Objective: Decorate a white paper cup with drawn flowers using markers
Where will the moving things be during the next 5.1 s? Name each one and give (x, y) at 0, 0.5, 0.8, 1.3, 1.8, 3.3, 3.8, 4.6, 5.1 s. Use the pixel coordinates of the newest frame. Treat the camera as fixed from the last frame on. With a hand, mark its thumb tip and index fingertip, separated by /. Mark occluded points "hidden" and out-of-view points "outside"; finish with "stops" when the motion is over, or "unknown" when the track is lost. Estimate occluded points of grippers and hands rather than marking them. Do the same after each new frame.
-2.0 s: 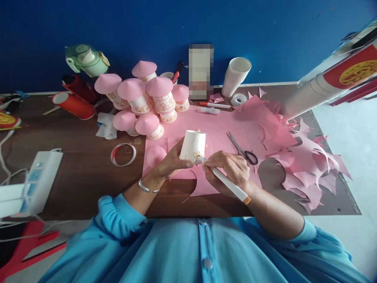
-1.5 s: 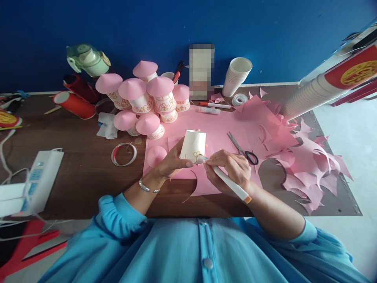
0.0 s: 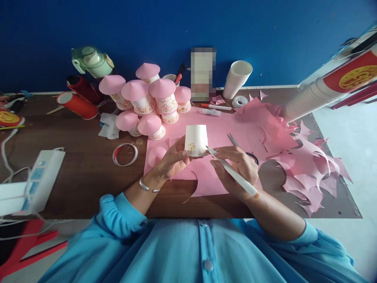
white marker with orange end: (232, 172) (228, 175) (226, 178) (225, 179) (225, 179) (227, 180) stops
left hand: (191, 152)/(199, 136) (196, 161)/(201, 143) (197, 162)/(200, 144) (197, 164)/(200, 144) stops
right hand: (213, 158)/(215, 158) (209, 162)/(210, 162) (208, 163)/(209, 168) stops

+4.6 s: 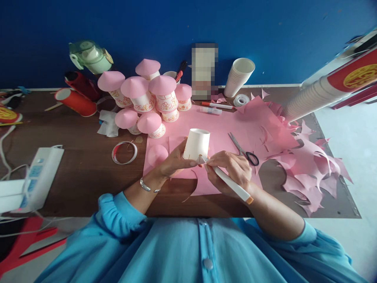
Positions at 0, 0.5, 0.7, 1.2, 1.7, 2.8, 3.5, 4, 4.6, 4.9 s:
white marker with orange end: (226, 179) (227, 181) (226, 181) (225, 180) (226, 180) (227, 179) (228, 178) (226, 179) (235, 180) (234, 173)
left hand: (199, 164)/(202, 146) (198, 164)/(201, 144) (198, 165)/(201, 145) (202, 166)/(202, 146) (200, 166)/(202, 146) (199, 165)/(201, 146) (198, 164)/(201, 146) (198, 164)/(200, 144) (197, 160)/(200, 143) (195, 153)/(202, 138)
right hand: (208, 162)/(209, 167) (208, 163)/(208, 168) (207, 163)/(208, 168) (207, 164)/(207, 168) (208, 162)/(209, 167) (210, 162)/(210, 167) (211, 160)/(211, 166) (209, 162)/(210, 168) (214, 163)/(215, 166) (214, 158)/(216, 158)

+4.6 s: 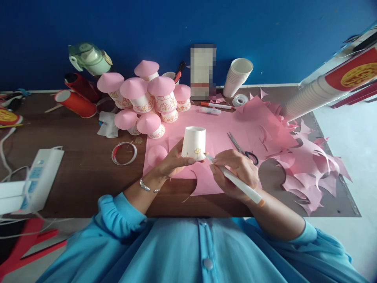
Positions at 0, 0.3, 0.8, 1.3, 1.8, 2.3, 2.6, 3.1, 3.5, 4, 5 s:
white marker with orange end: (234, 179) (232, 172) (227, 173) (231, 176) (228, 176) (227, 178) stops
right hand: (213, 163)/(214, 166) (213, 158)/(214, 158) (208, 160)/(208, 160) (211, 161)/(212, 164) (209, 162)/(208, 163) (208, 163)/(207, 165) stops

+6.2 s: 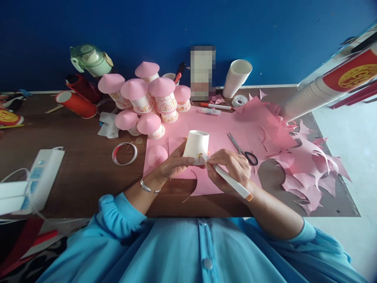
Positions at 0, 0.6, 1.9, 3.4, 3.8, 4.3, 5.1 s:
left hand: (197, 160)/(201, 148) (196, 159)/(199, 146) (196, 158)/(199, 145) (193, 156)/(202, 142) (192, 154)/(198, 149) (193, 159)/(200, 150) (194, 159)/(197, 146)
right hand: (209, 161)/(209, 166) (207, 162)/(208, 167) (207, 162)/(207, 168) (210, 159)/(208, 155) (211, 162)/(211, 158) (213, 162)/(214, 158) (212, 160)/(214, 160)

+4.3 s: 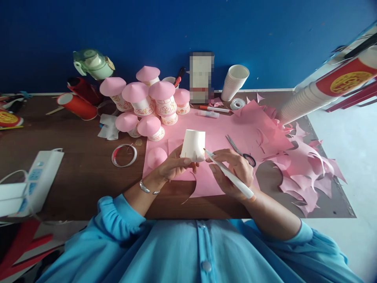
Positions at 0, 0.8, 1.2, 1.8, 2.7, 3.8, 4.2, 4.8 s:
white marker with orange end: (230, 175) (229, 174) (224, 173) (224, 174) (223, 174) (224, 175) (220, 175) (224, 175)
left hand: (193, 161)/(199, 152) (194, 161)/(197, 148) (201, 161)/(198, 145) (192, 155)/(198, 146) (196, 158)/(200, 150) (201, 162)/(197, 143) (201, 161)/(197, 142) (191, 157)/(195, 142)
right hand: (212, 163)/(213, 160) (211, 162)/(213, 162) (208, 162)/(208, 162) (207, 162)/(208, 163) (208, 163)/(208, 164) (207, 163)/(206, 166) (206, 163)/(204, 166) (209, 162)/(208, 164)

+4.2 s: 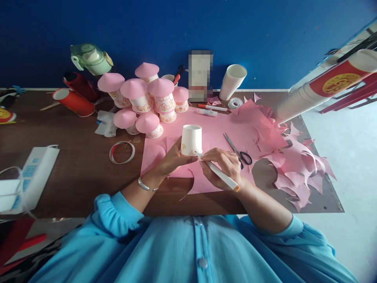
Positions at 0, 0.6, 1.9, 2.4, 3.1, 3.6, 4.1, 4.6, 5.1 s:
white marker with orange end: (217, 171) (221, 170) (217, 172) (216, 172) (215, 172) (215, 172) (217, 172) (226, 161) (231, 171)
left hand: (198, 158)/(195, 139) (189, 154)/(193, 140) (199, 155)/(192, 138) (201, 156)/(194, 139) (201, 157)/(193, 140) (201, 157)/(193, 140) (200, 157)/(193, 140) (189, 152)/(194, 134) (184, 150)/(191, 138)
right hand: (203, 159)/(201, 161) (207, 158)/(206, 160) (203, 159)/(201, 163) (202, 160)/(201, 162) (202, 161)/(201, 163) (202, 161)/(201, 163) (203, 160)/(201, 163) (212, 152)/(209, 149) (215, 162)/(211, 141)

